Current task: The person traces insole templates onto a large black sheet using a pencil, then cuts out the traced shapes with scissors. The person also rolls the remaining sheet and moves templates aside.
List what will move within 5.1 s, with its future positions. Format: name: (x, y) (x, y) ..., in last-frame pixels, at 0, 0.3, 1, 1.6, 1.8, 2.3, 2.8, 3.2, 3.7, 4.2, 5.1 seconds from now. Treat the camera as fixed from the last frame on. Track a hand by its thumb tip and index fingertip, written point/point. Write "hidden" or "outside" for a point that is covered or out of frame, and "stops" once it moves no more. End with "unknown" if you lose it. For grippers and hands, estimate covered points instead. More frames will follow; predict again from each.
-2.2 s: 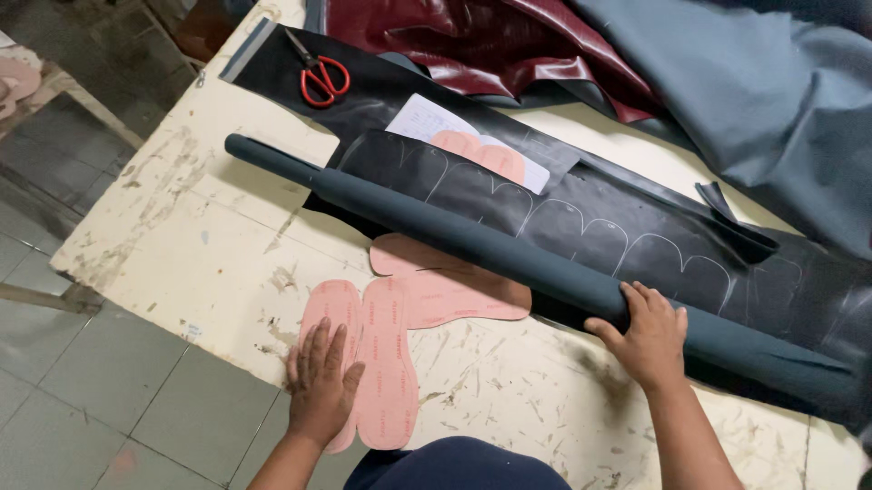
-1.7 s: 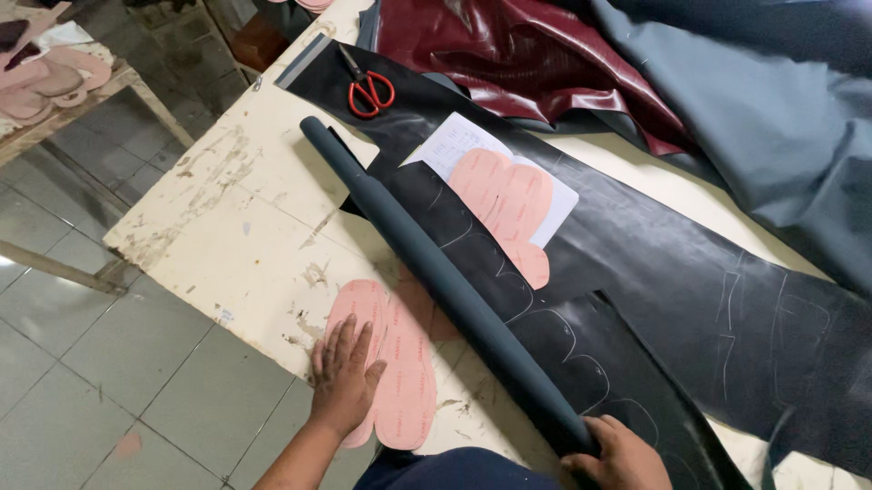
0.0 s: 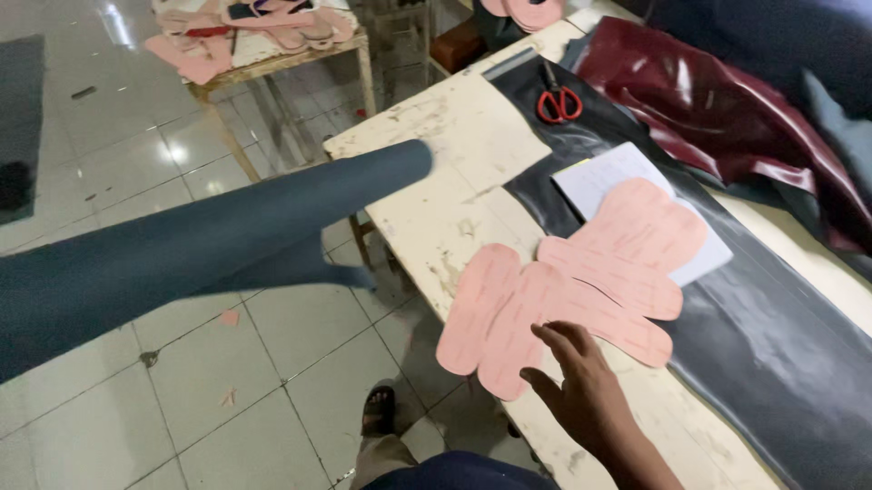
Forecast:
rolled dark teal sheet: (177, 256) (273, 210) (398, 150) (331, 175) (311, 144) (281, 103) (333, 30) stops
bunch of pink insole templates: (565, 293) (565, 293) (565, 293) (565, 293) (565, 293) (565, 293) (565, 293) (565, 293) (565, 293) (652, 378) (637, 347)
right hand: (526, 373)/(535, 325) (472, 376)/(475, 343) (301, 223)/(299, 223) (359, 117)/(358, 129) (345, 79)/(348, 92) (329, 153)/(336, 169) (320, 247)/(332, 258) (325, 389)/(336, 396) (463, 450)/(474, 468) outside (606, 426)/(613, 424)

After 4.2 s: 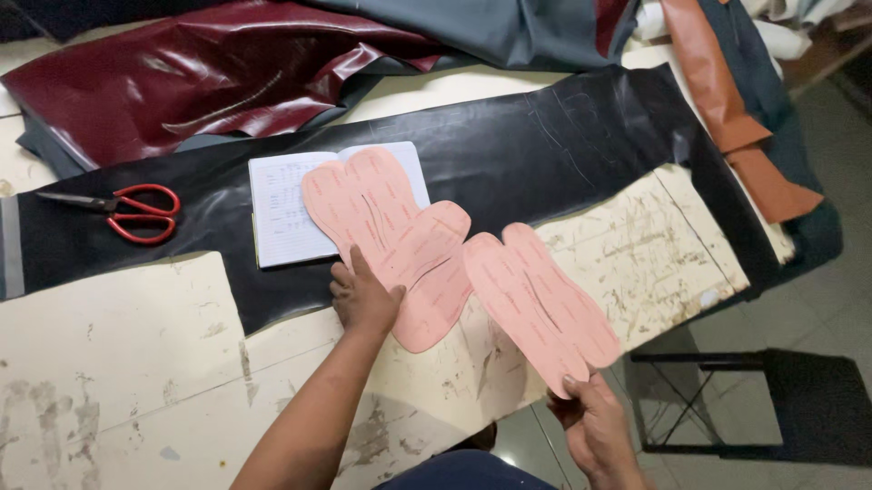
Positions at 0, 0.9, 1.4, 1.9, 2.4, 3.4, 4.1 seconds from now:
red-handled scissors: (123, 210) (123, 210) (123, 210) (123, 210) (123, 210) (111, 382) (190, 372)
bunch of pink insole templates: (456, 279) (419, 281) (462, 321) (377, 334) (186, 450) (97, 362) (189, 341)
left hand: (399, 291)/(346, 249) (400, 328)/(396, 320) (397, 376)/(402, 339) (387, 372)/(372, 348) (215, 459)/(210, 446) (154, 381)/(164, 367) (206, 370)/(213, 355)
right hand: (569, 377)/(566, 359) (464, 305)/(461, 295) (464, 288)/(456, 259) (472, 284)/(422, 278) (316, 261)/(315, 251) (230, 374)/(222, 358) (419, 254)/(419, 260)

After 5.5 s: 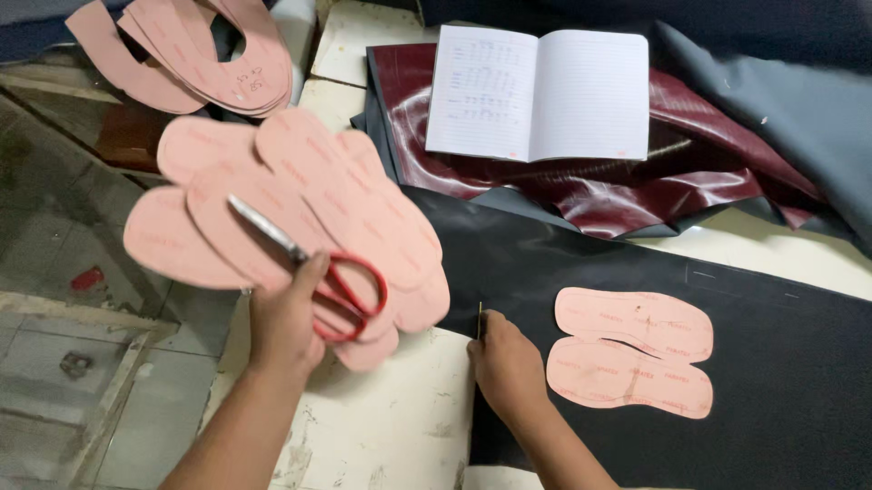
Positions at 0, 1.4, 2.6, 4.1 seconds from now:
large black sheet with teal backing: (722, 361) (707, 361) (564, 472) (706, 472)
red-handled scissors: (316, 272) (361, 120) hidden hidden
bunch of pink insole templates: (293, 225) (381, 122) stops
pair of pink insole templates: (631, 351) (576, 348) (408, 152) (408, 152)
thin yellow pencil: (480, 321) (692, 394) outside outside
left hand: (315, 258)/(314, 250) (349, 328)/(336, 315) (272, 457)/(224, 441) outside
right hand: (474, 341)/(484, 316) (667, 389)/(647, 381) outside outside

